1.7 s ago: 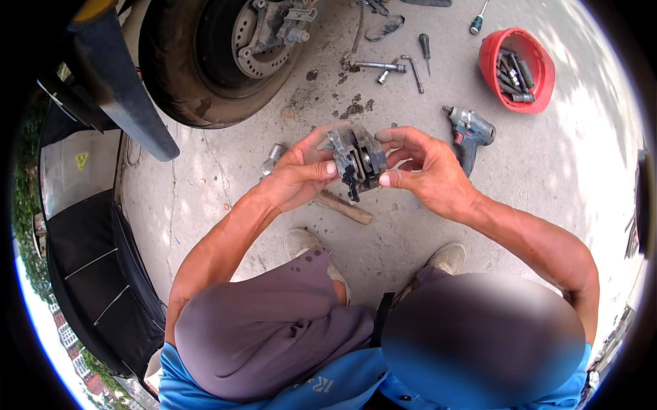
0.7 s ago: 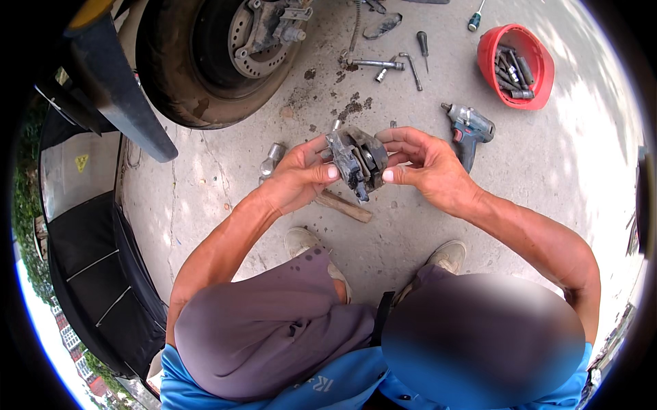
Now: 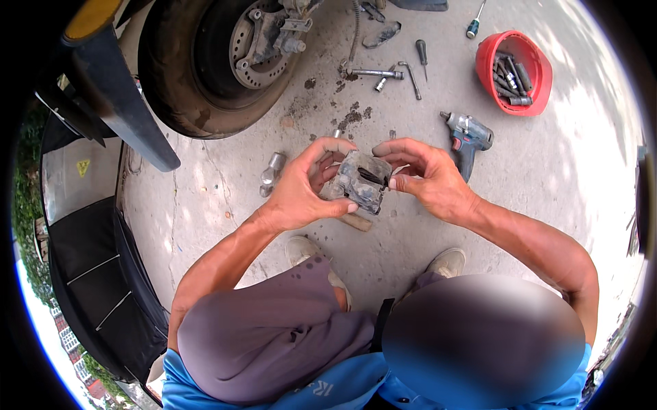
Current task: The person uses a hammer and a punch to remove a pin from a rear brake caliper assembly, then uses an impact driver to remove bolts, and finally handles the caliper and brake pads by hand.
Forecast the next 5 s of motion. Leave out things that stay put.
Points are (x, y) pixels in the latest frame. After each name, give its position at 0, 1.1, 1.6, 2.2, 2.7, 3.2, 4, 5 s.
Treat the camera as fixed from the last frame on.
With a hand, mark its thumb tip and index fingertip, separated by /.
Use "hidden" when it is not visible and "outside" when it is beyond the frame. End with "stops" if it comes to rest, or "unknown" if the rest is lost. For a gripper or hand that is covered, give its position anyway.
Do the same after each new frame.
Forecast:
grey metal brake caliper: (360, 180) (360, 178) (361, 173) (364, 171) (369, 169) (377, 158) (369, 166) (345, 166)
left hand: (355, 208)/(355, 150) (349, 204)/(343, 156) (349, 201)/(343, 150) (352, 197)/(347, 148) (363, 185)/(350, 141) (353, 161)/(357, 152) (358, 170)/(357, 158) (329, 169)/(344, 156)
right hand: (397, 182)/(379, 152) (380, 205)/(376, 141) (382, 200)/(378, 141) (386, 196)/(382, 140) (382, 185)/(380, 157) (394, 156)/(380, 163) (380, 181)/(384, 156) (381, 191)/(377, 147)

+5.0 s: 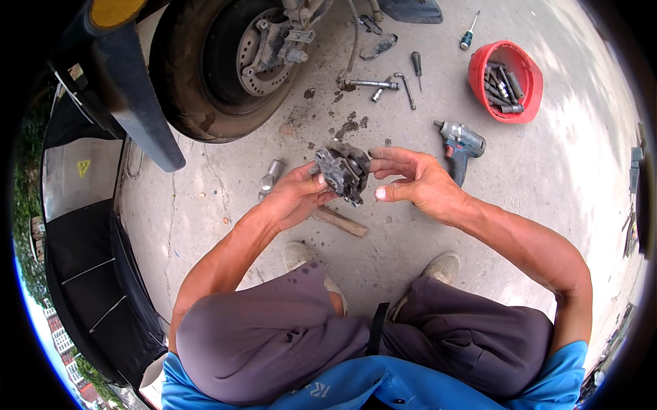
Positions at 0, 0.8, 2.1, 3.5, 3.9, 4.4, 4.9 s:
grey metal brake caliper: (343, 171) (333, 165) (337, 167) (345, 182) (346, 185) stops
left hand: (327, 174)/(342, 163) (319, 162)/(327, 167) (323, 169)/(334, 168) (334, 182)/(339, 178) (337, 186)/(339, 180) (340, 187)/(337, 182) (344, 189)/(337, 185)
right hand: (377, 195)/(373, 154) (391, 183)/(389, 156) (393, 184)/(391, 161) (394, 185)/(392, 161) (395, 185)/(393, 161) (396, 185)/(394, 161) (401, 184)/(399, 161)

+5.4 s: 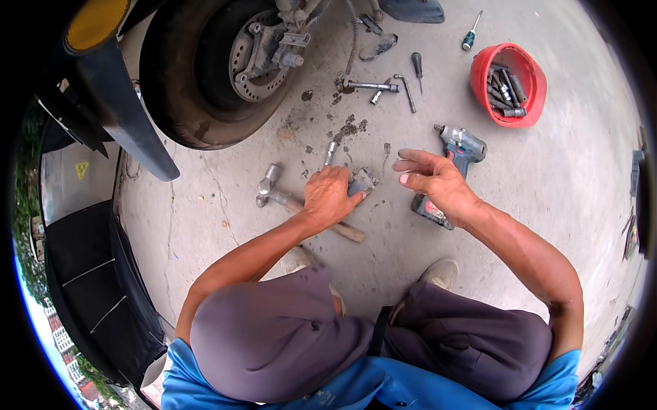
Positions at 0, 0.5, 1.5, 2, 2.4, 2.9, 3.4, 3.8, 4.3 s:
left hand: (360, 196)/(343, 185) (302, 163)/(285, 133) (288, 165)/(263, 140) (232, 155)/(247, 154) (214, 162)/(215, 160) (259, 187)/(237, 168) (260, 207)/(241, 186) (269, 231)/(250, 208) (269, 232)/(242, 208)
right hand: (405, 178)/(402, 155) (447, 143)/(447, 121) (487, 230)/(519, 194) (490, 234)/(518, 194) (490, 233)/(518, 193) (492, 232)/(519, 193) (491, 230)/(517, 193) (489, 236)/(515, 196) (486, 247)/(512, 198)

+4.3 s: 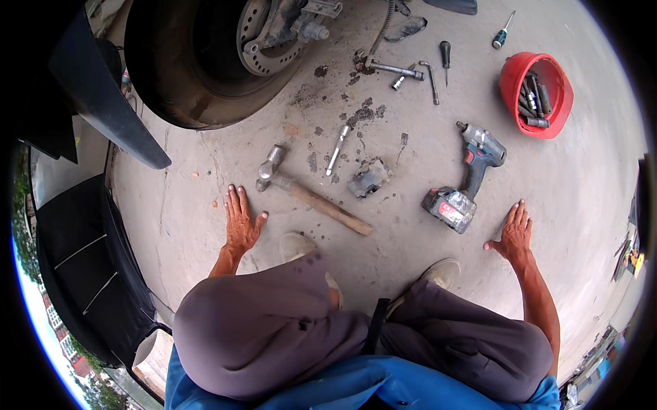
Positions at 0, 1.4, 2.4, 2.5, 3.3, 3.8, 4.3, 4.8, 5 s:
grey metal brake caliper: (370, 178) (370, 178) (370, 178) (370, 178) (368, 172) (352, 165) (347, 164) stops
chrome socket extension bar: (337, 151) (387, 121) (413, 114) stops
left hand: (267, 214)/(239, 187) (380, 133)/(369, 126) (313, 152)/(303, 130) (317, 157)/(303, 132) (369, 182)/(360, 158) (347, 160)/(341, 154) (340, 158)/(334, 153) (352, 169)/(333, 152) (357, 179)/(333, 150)

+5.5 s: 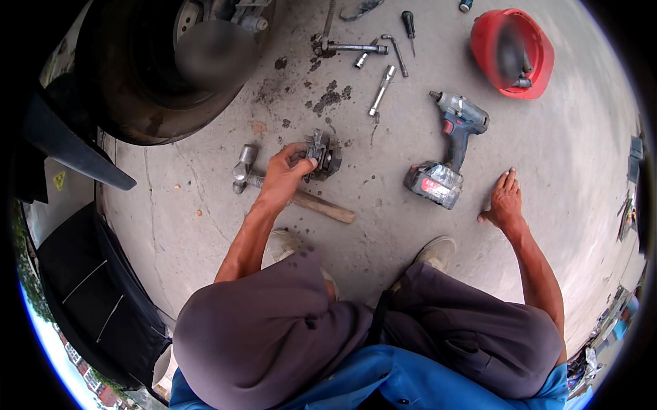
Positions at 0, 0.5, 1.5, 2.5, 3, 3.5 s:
grey metal brake caliper: (322, 156) (329, 158) (340, 160) (346, 166) stops
left hand: (315, 160)/(314, 150) (319, 164)/(324, 150) (333, 174)/(332, 154) (355, 187)/(335, 155) (263, 139)/(232, 120) (245, 135)/(202, 133)

